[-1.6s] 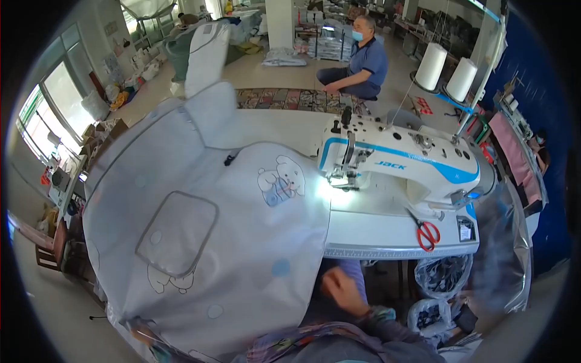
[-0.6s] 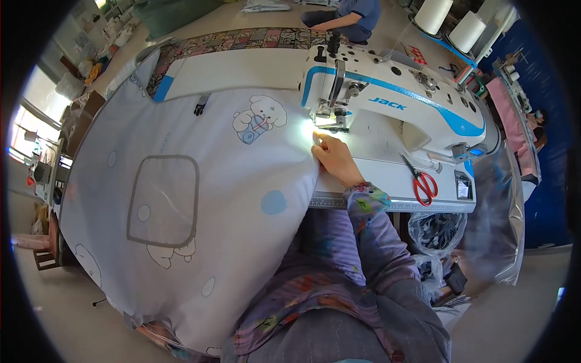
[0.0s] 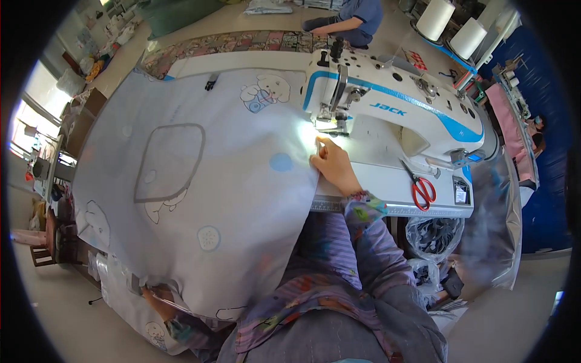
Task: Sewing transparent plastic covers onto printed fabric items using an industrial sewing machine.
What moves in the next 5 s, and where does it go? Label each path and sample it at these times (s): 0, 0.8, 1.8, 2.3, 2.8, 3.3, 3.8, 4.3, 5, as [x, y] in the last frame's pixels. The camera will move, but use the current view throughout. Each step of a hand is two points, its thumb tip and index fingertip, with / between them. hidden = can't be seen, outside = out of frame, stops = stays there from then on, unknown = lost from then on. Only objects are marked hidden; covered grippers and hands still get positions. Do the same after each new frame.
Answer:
gray printed fabric cover with clear plastic panel: [200, 181] [197, 168] [196, 160] [195, 172] [199, 183] [202, 174] [202, 157] [202, 140] [205, 116]
left hand: [143, 285]/[144, 277] [111, 228]/[115, 219] [144, 212]/[133, 205] [84, 227]/[93, 219] [108, 248]/[105, 246] [106, 244]/[103, 242] [103, 212]/[100, 214] [105, 184]/[103, 188] [109, 140]/[101, 143]
right hand: [314, 157]/[320, 137] [264, 290]/[260, 287] [264, 224]/[266, 229] [310, 306]/[299, 305] [330, 166]/[320, 156] [315, 150]/[315, 138] [313, 154]/[315, 139] stops

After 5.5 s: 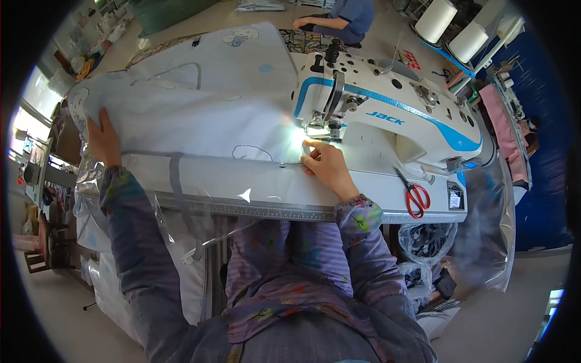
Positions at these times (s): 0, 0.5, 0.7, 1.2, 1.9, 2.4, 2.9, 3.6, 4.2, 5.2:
gray printed fabric cover with clear plastic panel: [195, 104] [196, 109] [195, 108] [191, 102] [184, 114] [173, 113] [186, 97] [184, 102] [178, 142] [178, 143]
left hand: [103, 110]/[91, 117] [292, 169]/[299, 160] [295, 170]/[301, 157] [302, 154]/[303, 146] [260, 257]/[259, 241] [219, 189]/[209, 184] [92, 204]/[80, 213] [75, 264]/[79, 261] [83, 315]/[88, 313] [80, 300]/[82, 297]
right hand: [303, 159]/[305, 144] [311, 155]/[313, 142] [316, 157]/[315, 143] [315, 151]/[315, 139] [266, 245]/[258, 236] [243, 256]/[236, 256] [252, 270]/[242, 266] [312, 281]/[298, 278] [276, 300]/[273, 299] [277, 277]/[278, 278]

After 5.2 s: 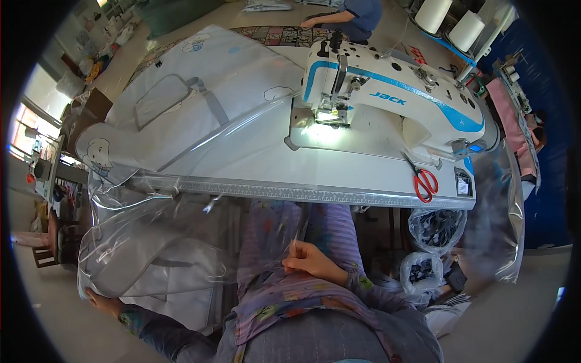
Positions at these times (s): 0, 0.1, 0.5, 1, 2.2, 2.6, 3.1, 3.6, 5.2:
left hand: [86, 287]/[89, 286] [87, 284]/[87, 285] [82, 273]/[82, 274] [76, 258]/[78, 261] [131, 239]/[141, 240] [307, 223]/[312, 209] [296, 212]/[303, 191] [298, 196]/[306, 176] [311, 135]/[309, 121]
right hand: [286, 260]/[287, 262] [284, 258]/[285, 258] [284, 251]/[285, 256] [282, 258]/[284, 260] [284, 236]/[282, 235] [287, 232]/[283, 228] [281, 235]/[273, 231] [278, 235]/[270, 230] [330, 136]/[329, 128]

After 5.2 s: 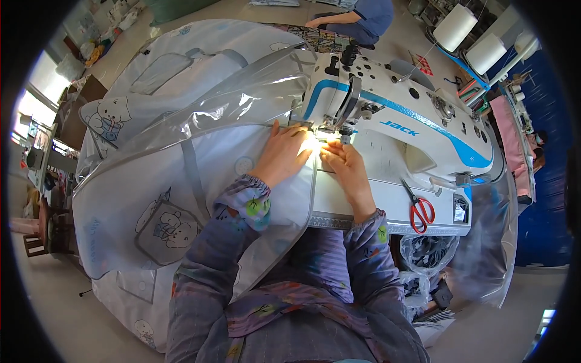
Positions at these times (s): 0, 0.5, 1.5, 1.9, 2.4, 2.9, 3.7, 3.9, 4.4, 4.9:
gray printed fabric cover with clear plastic panel: [186, 145] [188, 140] [188, 132] [193, 120] [183, 133] [180, 133] [180, 130] [180, 131] [181, 129] [182, 135]
red-handled scissors: [418, 210] [418, 210] [418, 210] [420, 210] [339, 210] [295, 154] [296, 150] [296, 149] [300, 172] [402, 181]
left hand: [308, 150]/[307, 134] [310, 147]/[308, 132] [302, 146]/[305, 131] [303, 123]/[305, 115] [297, 132]/[304, 123] [299, 126]/[301, 115] [299, 127]/[299, 116] [299, 127]/[299, 116] [299, 126]/[297, 114] [141, 216]/[119, 217]
right hand: [328, 154]/[328, 144] [349, 136]/[350, 135] [498, 170]/[495, 171] [421, 223]/[425, 209] [341, 214]/[335, 195] [305, 138]/[293, 146] [302, 133]/[293, 140] [302, 133]/[292, 140] [298, 165]/[293, 168] [385, 202]/[389, 185]

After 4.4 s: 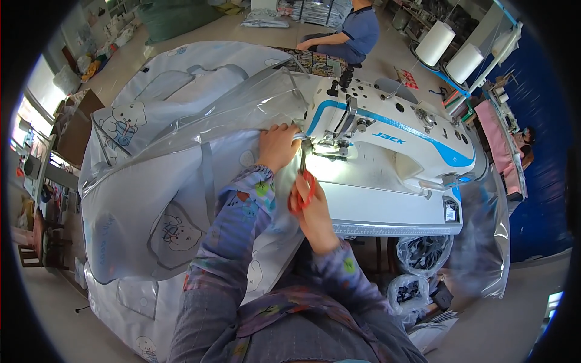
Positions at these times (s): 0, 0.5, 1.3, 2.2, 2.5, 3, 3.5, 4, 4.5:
gray printed fabric cover with clear plastic panel: [186, 145] [193, 149] [168, 141] [264, 40] stops
red-handled scissors: [302, 183] [394, 188] stops
gray printed fabric cover with pocket: [136, 304] [136, 304] [136, 304] [136, 304] [136, 304] [145, 283] [86, 265] [149, 195] [169, 186]
left hand: [297, 143]/[295, 132] [152, 225]/[130, 225] [43, 156]/[43, 164] [209, 156]/[208, 145] [192, 235]/[185, 227] [206, 257]/[196, 249] [104, 291]/[102, 276] [279, 166]/[268, 147] [272, 145]/[269, 133]
right hand: [300, 177]/[296, 180] [380, 206]/[383, 191] [235, 225]/[223, 208] [231, 149]/[228, 140] [263, 195]/[255, 184] [279, 206]/[273, 202] [269, 212]/[265, 207] [225, 251]/[215, 239] [234, 263]/[236, 270]

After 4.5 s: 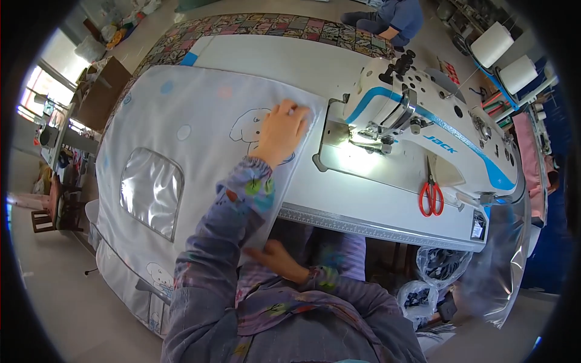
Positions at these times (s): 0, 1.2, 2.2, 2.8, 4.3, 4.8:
gray printed fabric cover with pocket: [182, 168] [205, 129] [215, 116] [209, 127] [210, 148] [210, 148]
transparent plastic sheet: hidden hidden [504, 269] [503, 257] [528, 309] outside
left hand: [305, 125]/[304, 111] [340, 67]/[344, 50] [286, 134]/[291, 123] [232, 154]/[229, 140] [369, 253]/[382, 246] [385, 361]/[432, 330]
right hand: [249, 248]/[251, 255] [290, 222]/[282, 219] [386, 264]/[380, 257] [495, 295]/[492, 296] unknown

